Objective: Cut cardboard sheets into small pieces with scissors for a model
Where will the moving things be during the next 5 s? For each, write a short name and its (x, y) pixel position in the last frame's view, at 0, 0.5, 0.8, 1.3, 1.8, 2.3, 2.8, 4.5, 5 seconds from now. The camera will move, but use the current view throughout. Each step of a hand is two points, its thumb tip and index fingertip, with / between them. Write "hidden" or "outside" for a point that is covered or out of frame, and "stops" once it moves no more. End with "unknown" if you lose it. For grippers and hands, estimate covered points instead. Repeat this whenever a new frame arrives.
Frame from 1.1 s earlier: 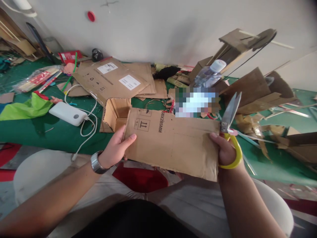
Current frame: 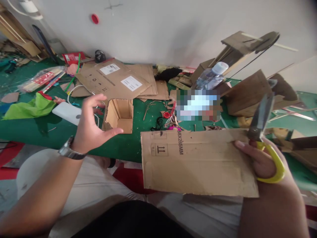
printed cardboard sheet marked 58X285MM: (177, 152) (180, 160) (172, 157) (174, 160) (172, 160) (171, 161) (172, 160) (169, 157) (174, 153)
yellow-handled scissors: (227, 137) (222, 138) (216, 137) (216, 139) (217, 139) (217, 139) (217, 138) (214, 138) (222, 136)
small open cardboard box: (119, 116) (130, 126) (130, 127) (130, 131) (130, 129) (128, 128) (128, 126) (129, 126) (127, 115)
left hand: (123, 130)/(104, 96) (129, 143)/(129, 113) (131, 146)/(133, 128) (131, 150)/(133, 128) (128, 147)/(129, 132) (127, 149)/(131, 125) (126, 146)/(130, 129) (127, 144)/(131, 127) (126, 135)/(127, 119)

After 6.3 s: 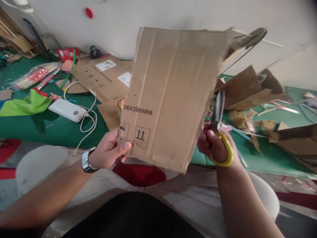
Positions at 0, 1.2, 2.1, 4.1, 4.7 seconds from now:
printed cardboard sheet marked 58X285MM: (169, 99) (131, 89) (148, 98) (155, 99) (155, 102)
yellow-handled scissors: (217, 131) (158, 171) (159, 169) stops
left hand: (131, 143)/(131, 142) (134, 135)/(130, 138) (145, 141)/(137, 156) (148, 148)/(137, 168) (150, 150)/(138, 169)
right hand: (207, 130)/(199, 127) (153, 180)/(145, 173) (153, 172)/(149, 171) (150, 166)/(151, 170) (147, 166)/(151, 171)

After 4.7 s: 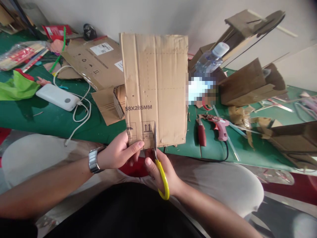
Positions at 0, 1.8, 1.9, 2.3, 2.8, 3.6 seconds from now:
printed cardboard sheet marked 58X285MM: (155, 91) hidden (91, 86) (102, 90) (113, 102) (115, 107)
yellow-handled scissors: (157, 159) (200, 153) (200, 150) (173, 156) (158, 158) (159, 155)
right hand: (143, 157)/(147, 163) (195, 166)/(180, 155) (193, 159)/(181, 149) (171, 178)/(161, 155) (157, 169)/(146, 160) (155, 160)/(149, 157)

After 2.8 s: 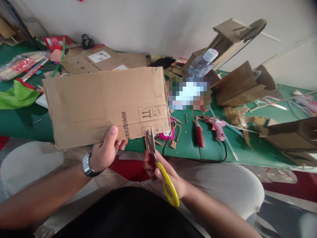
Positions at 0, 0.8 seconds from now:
left hand: (118, 124)/(115, 142) (124, 128)/(124, 147)
right hand: (155, 171)/(145, 163) (153, 163)/(147, 160)

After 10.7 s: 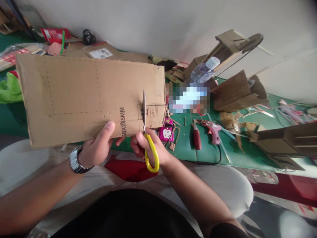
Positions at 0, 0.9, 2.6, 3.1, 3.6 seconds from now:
printed cardboard sheet marked 58X285MM: (97, 99) (113, 110) (103, 105) (100, 104) (96, 103)
yellow-handled scissors: (146, 133) (180, 135) (182, 136) (145, 158) (152, 153)
left hand: (118, 120)/(113, 139) (116, 126)/(122, 133) (112, 124)/(111, 131) unknown
right hand: (135, 131)/(138, 148) (161, 133)/(167, 126) (165, 134)/(168, 134) (130, 182)/(138, 160) (143, 161)/(139, 151)

